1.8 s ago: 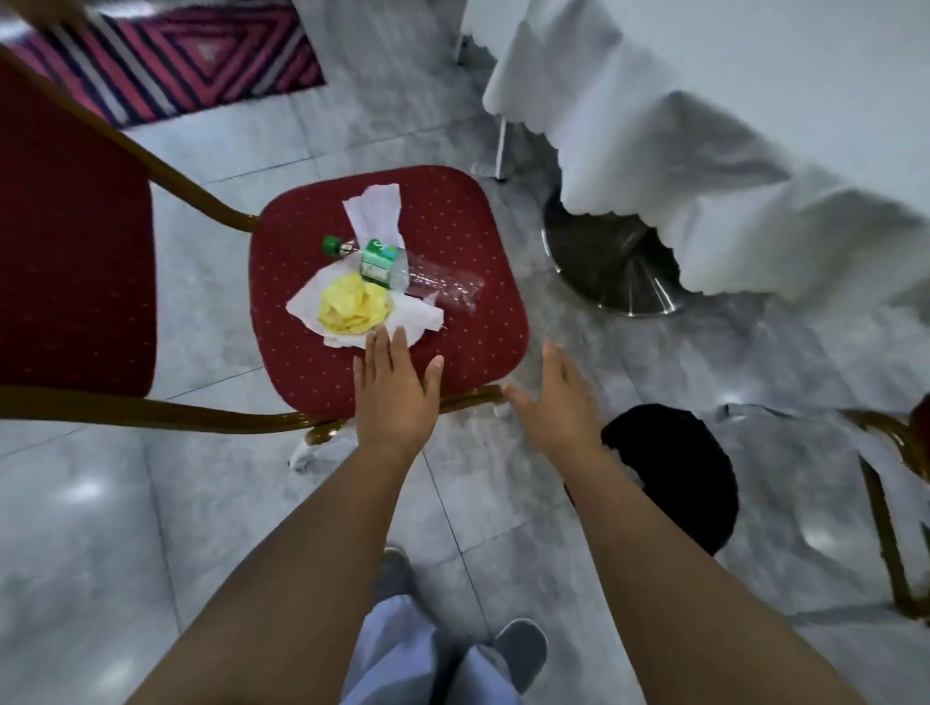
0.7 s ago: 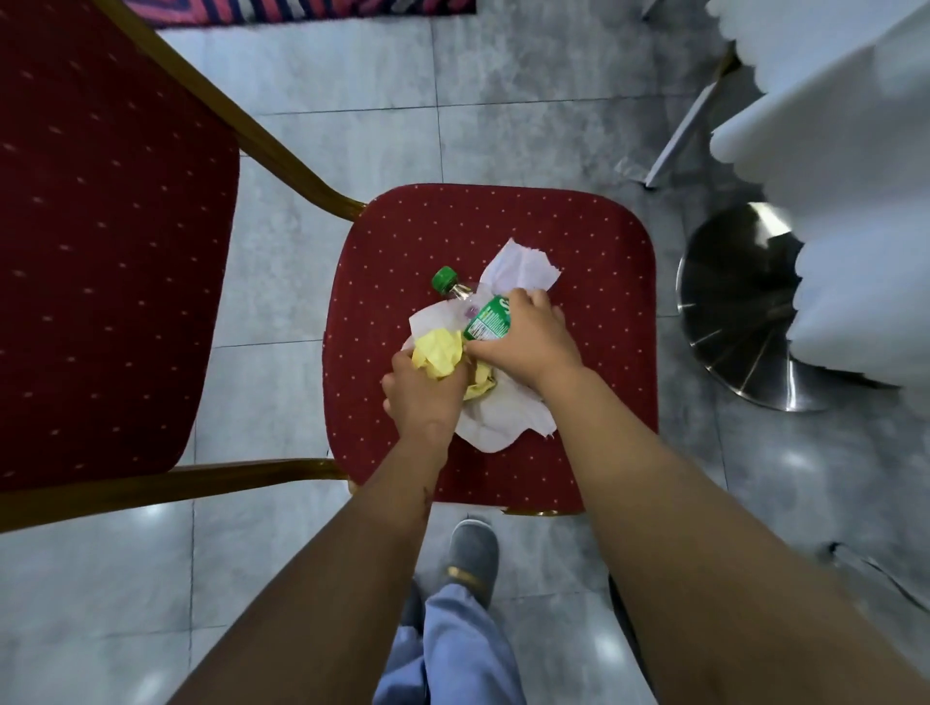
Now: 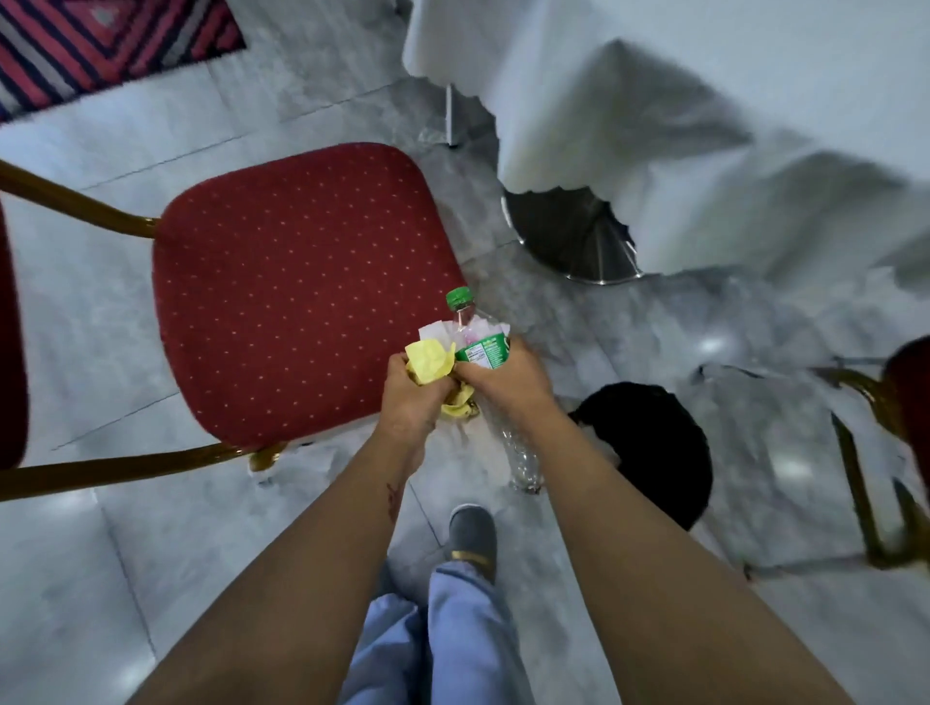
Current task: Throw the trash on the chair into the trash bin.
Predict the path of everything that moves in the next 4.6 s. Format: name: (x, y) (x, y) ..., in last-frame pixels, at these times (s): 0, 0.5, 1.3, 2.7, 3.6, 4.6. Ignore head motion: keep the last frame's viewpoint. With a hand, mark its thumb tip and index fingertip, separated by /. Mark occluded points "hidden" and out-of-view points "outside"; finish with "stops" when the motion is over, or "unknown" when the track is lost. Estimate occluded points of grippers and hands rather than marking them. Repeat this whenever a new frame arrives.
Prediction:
green-capped bottle with yellow and white paper: (465, 356) (637, 449) (651, 461) (670, 444) (670, 444) hidden
clear bottle with white tissues: hidden outside outside outside outside (674, 472)
left hand: (456, 386)/(431, 359) (668, 474)/(622, 443) (680, 459)/(651, 426) outside outside (684, 461)/(647, 435)
right hand: (445, 365)/(489, 349) (651, 455)/(677, 455) (711, 471)/(726, 458) outside outside (698, 479)/(724, 453)

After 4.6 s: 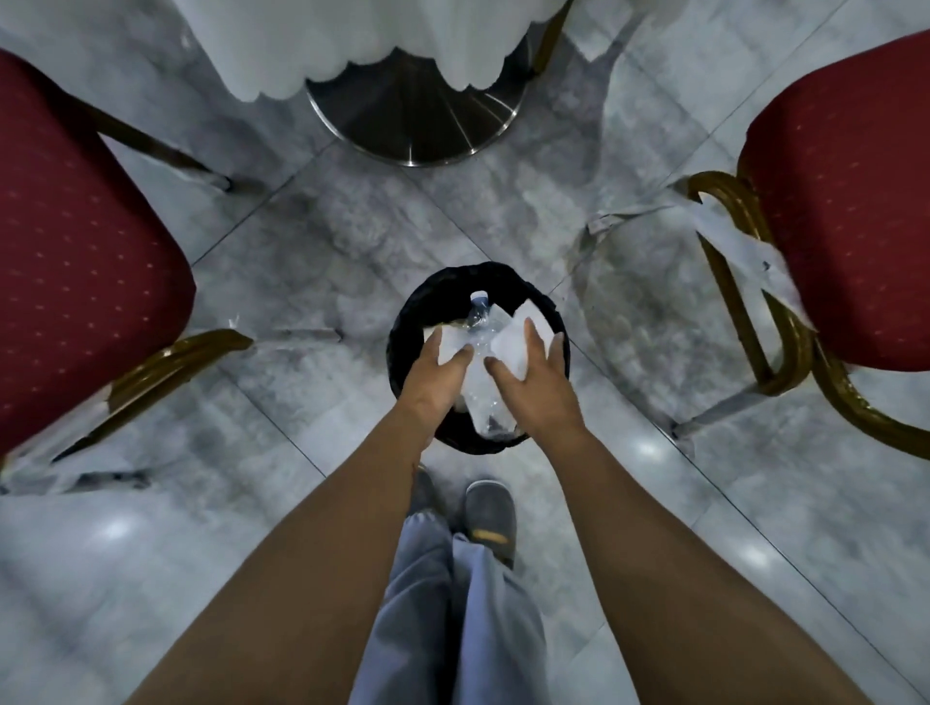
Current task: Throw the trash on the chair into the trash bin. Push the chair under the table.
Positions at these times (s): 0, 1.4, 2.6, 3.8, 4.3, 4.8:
red chair with gold frame: (73, 269) (73, 269) (73, 269) (64, 199) (126, 114) (161, 67)

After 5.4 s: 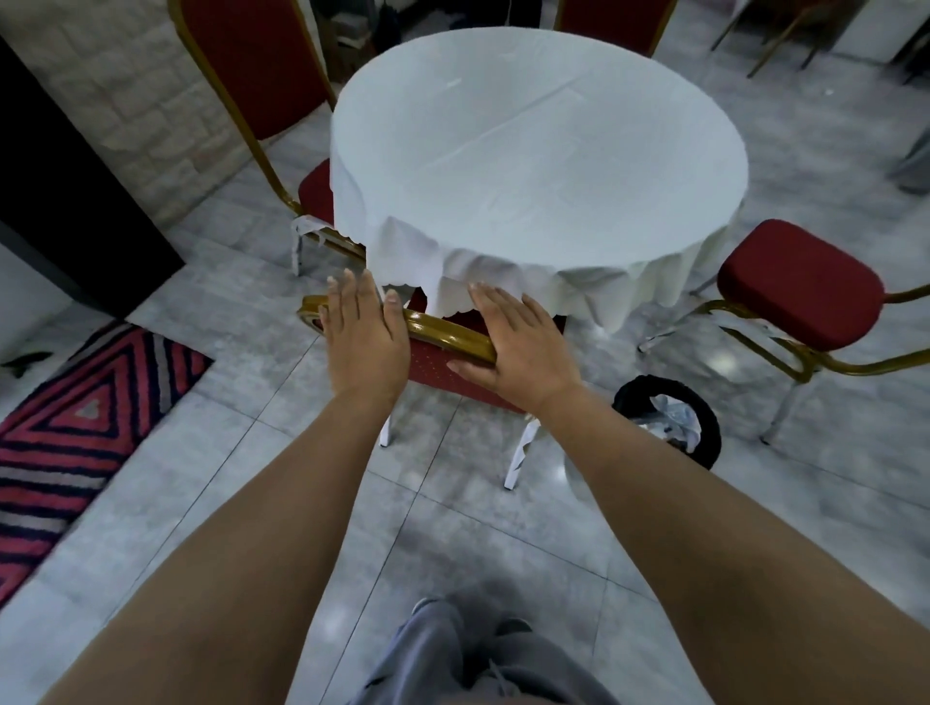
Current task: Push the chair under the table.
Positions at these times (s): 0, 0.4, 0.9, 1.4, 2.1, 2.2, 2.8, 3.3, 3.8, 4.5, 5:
red chair with gold frame: (450, 331) (470, 341) (469, 352) stops
red chair with gold frame: (801, 283) (801, 283) (801, 283) (801, 283) (801, 283) (801, 283) (801, 283) (804, 281) (805, 283) (777, 299) (721, 277)
left hand: (386, 294)/(359, 272) (443, 305)/(421, 269) (694, 390)/(672, 349) outside outside outside outside outside outside outside outside
right hand: (451, 359)/(475, 284) (510, 356)/(527, 309) (776, 430)/(800, 397) outside outside outside outside outside outside outside outside

